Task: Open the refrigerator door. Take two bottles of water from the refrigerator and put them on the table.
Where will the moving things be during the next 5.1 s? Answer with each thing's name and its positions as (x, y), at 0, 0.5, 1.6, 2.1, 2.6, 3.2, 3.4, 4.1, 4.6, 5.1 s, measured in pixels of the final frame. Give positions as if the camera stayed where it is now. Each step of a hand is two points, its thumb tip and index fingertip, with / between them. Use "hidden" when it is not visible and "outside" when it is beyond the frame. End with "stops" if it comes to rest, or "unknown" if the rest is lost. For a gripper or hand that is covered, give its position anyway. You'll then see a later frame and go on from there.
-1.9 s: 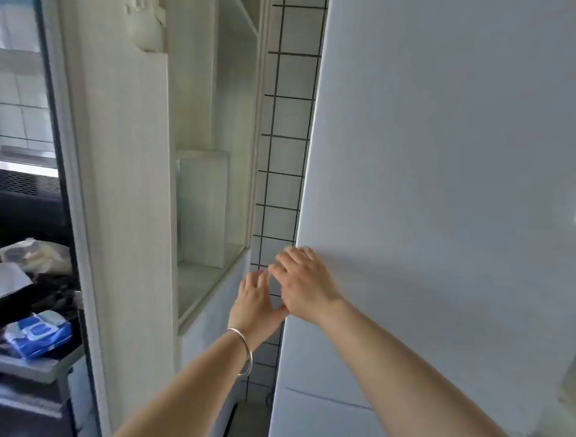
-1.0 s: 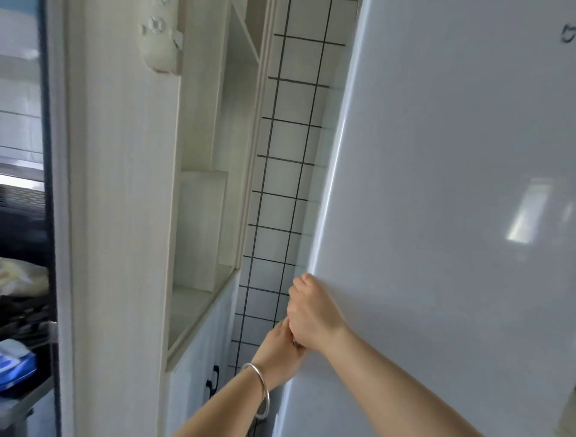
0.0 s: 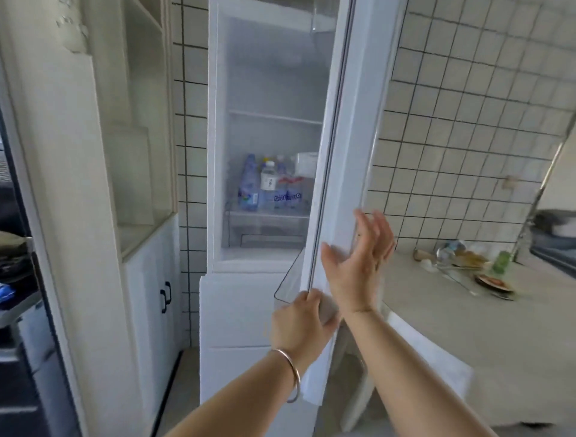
white refrigerator door: (351, 180) (433, 187) (432, 187) (442, 190) (427, 179) stops
blue-capped water bottle: (248, 189) (248, 189) (248, 189) (248, 189) (248, 189) (248, 189) (252, 184) (254, 182) (271, 203) (382, 251)
white-capped water bottle with white label: (268, 186) (268, 186) (268, 186) (268, 186) (268, 186) (268, 186) (269, 185) (273, 181) (291, 203) (424, 264)
left hand: (337, 307)/(320, 302) (444, 314)/(448, 281) (516, 273)/(501, 235) (512, 274)/(500, 235) (322, 220)/(322, 220) (256, 189)/(244, 182) (259, 180)/(245, 179) (265, 178)/(252, 177) (281, 204)/(272, 190) (399, 249)/(392, 231)
right hand: (324, 241)/(354, 210) (488, 250)/(509, 254) (566, 240)/(568, 240) (557, 240)/outside (333, 196)/(334, 186) (265, 190)/(275, 182) (261, 190)/(269, 180) (261, 184)/(272, 181) (278, 205)/(291, 203) (392, 262)/(432, 255)

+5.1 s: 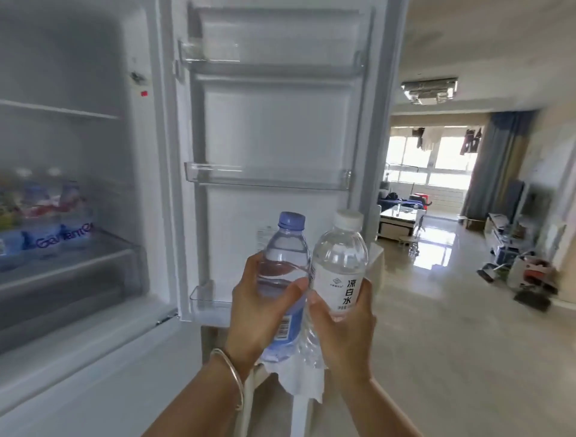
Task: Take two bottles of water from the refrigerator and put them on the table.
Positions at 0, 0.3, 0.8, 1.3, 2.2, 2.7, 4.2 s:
blue-capped water bottle: (283, 287) (472, 303) (477, 279) (400, 232) (285, 232) (245, 239) (225, 256)
white-capped water bottle with white label: (336, 285) (525, 307) (518, 279) (419, 230) (295, 222) (255, 233) (234, 250)
left hand: (310, 281)/(284, 256) (511, 294)/(468, 277) (495, 267)/(470, 259) (411, 222)/(396, 222) (290, 222)/(279, 226) (252, 234)/(240, 233) (240, 246)/(226, 244)
right hand: (309, 301)/(335, 271) (490, 311)/(531, 294) (497, 276)/(522, 270) (410, 228)/(419, 226) (293, 224)/(297, 223) (253, 238)/(254, 234) (248, 236)/(248, 232)

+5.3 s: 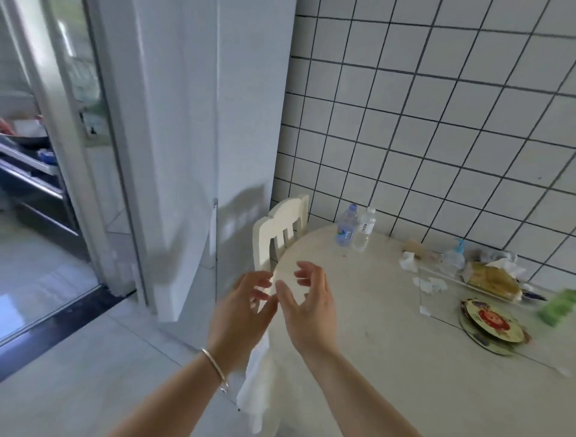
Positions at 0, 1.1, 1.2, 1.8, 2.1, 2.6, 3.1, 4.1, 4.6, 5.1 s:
blue-capped water bottle: hidden (187, 104) (187, 104) (187, 104) (187, 104) (187, 104) (190, 103) (152, 95) (99, 146) outside
blue-capped water bottle: hidden (199, 107) (199, 107) (199, 107) (199, 107) (199, 107) (204, 110) (168, 105) (93, 164) outside
left hand: (278, 293)/(274, 277) (40, 167)/(38, 156) (48, 158)/(46, 148) (92, 126)/(94, 120) (129, 117)/(131, 112) (174, 108)/(172, 107) (194, 100)/(193, 101) (151, 92)/(151, 90) (88, 140)/(108, 144) outside/(2, 256)
right hand: (276, 284)/(292, 265) (49, 162)/(71, 158) (60, 155)/(81, 152) (110, 129)/(127, 126) (145, 120)/(158, 120) (184, 108)/(195, 107) (197, 87)/(211, 84) (159, 75)/(162, 82) (106, 128)/(100, 127) outside

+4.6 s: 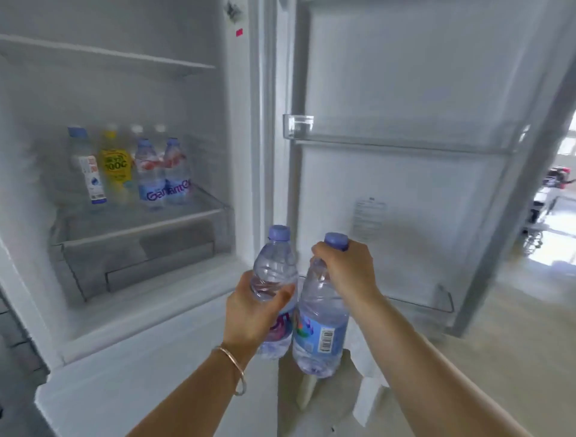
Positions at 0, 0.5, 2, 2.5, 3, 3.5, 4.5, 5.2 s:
blue-capped water bottle: (275, 290) outside (415, 222) (355, 214) (329, 216) (328, 216) (336, 216) (336, 216)
blue-capped water bottle: (323, 306) outside (437, 220) (369, 211) (342, 211) (340, 211) (347, 213) (347, 213)
left hand: (296, 285)/(276, 278) outside (423, 215)/(411, 220) (361, 212)/(352, 211) (337, 214)/(328, 214) (337, 216)/(327, 215) (426, 205)/(416, 199) (530, 247)/(515, 238)
right hand: (315, 246)/(315, 249) outside (426, 202)/(428, 204) (362, 198)/(364, 200) (338, 201)/(341, 202) (334, 202)/(336, 204) (426, 207)/(419, 198) (524, 245)/(510, 231)

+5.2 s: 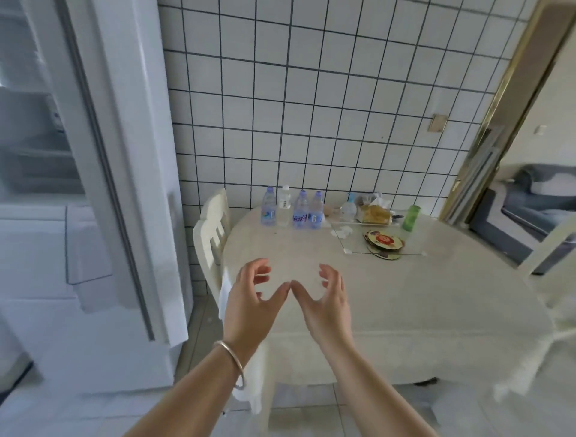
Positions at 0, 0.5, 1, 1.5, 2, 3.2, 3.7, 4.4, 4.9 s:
blue-capped water bottle: hidden (80, 116) (80, 116) (80, 116) (80, 116) (82, 114) (52, 109) outside outside
blue-capped water bottle: hidden hidden (100, 117) (100, 117) (100, 117) (113, 121) (78, 109) outside outside
left hand: (290, 283)/(271, 261) (113, 343)/(80, 318) outside outside (1, 145)/outside (100, 124)/(89, 115) (64, 114)/(67, 111) outside outside
right hand: (293, 280)/(319, 261) (124, 358)/(174, 306) outside outside (10, 140)/(37, 139) (101, 128)/(113, 130) (66, 117)/(83, 110) outside outside

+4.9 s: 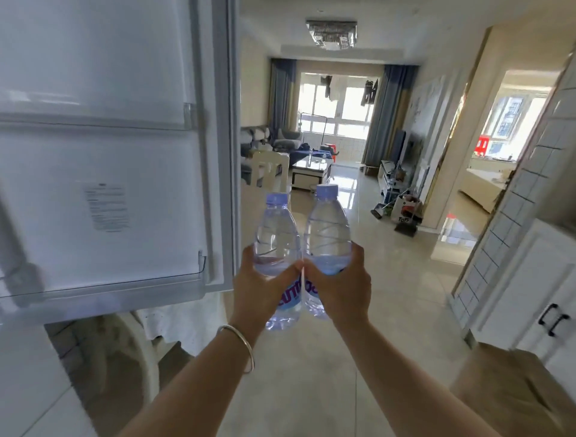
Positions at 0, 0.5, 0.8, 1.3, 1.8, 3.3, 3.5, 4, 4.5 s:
blue-capped water bottle: (278, 261) (296, 211) (286, 196) (250, 189) (196, 205) (103, 232) (105, 231) stops
blue-capped water bottle: (326, 250) (332, 207) (314, 191) (267, 182) (209, 196) (123, 218) stops
left hand: (300, 259)/(272, 247) (308, 208)/(291, 202) (296, 193)/(280, 190) (258, 185)/(244, 186) (203, 199)/(183, 205) (117, 228)/(102, 234) (120, 231)/(104, 230) (139, 215)/(119, 216) (216, 197)/(204, 194)
right hand: (300, 256)/(342, 239) (317, 207)/(341, 201) (303, 191)/(320, 187) (260, 184)/(268, 181) (205, 198)/(208, 196) (119, 228)/(122, 217) (122, 230)/(122, 220) (154, 209)/(152, 203) (222, 193)/(219, 188)

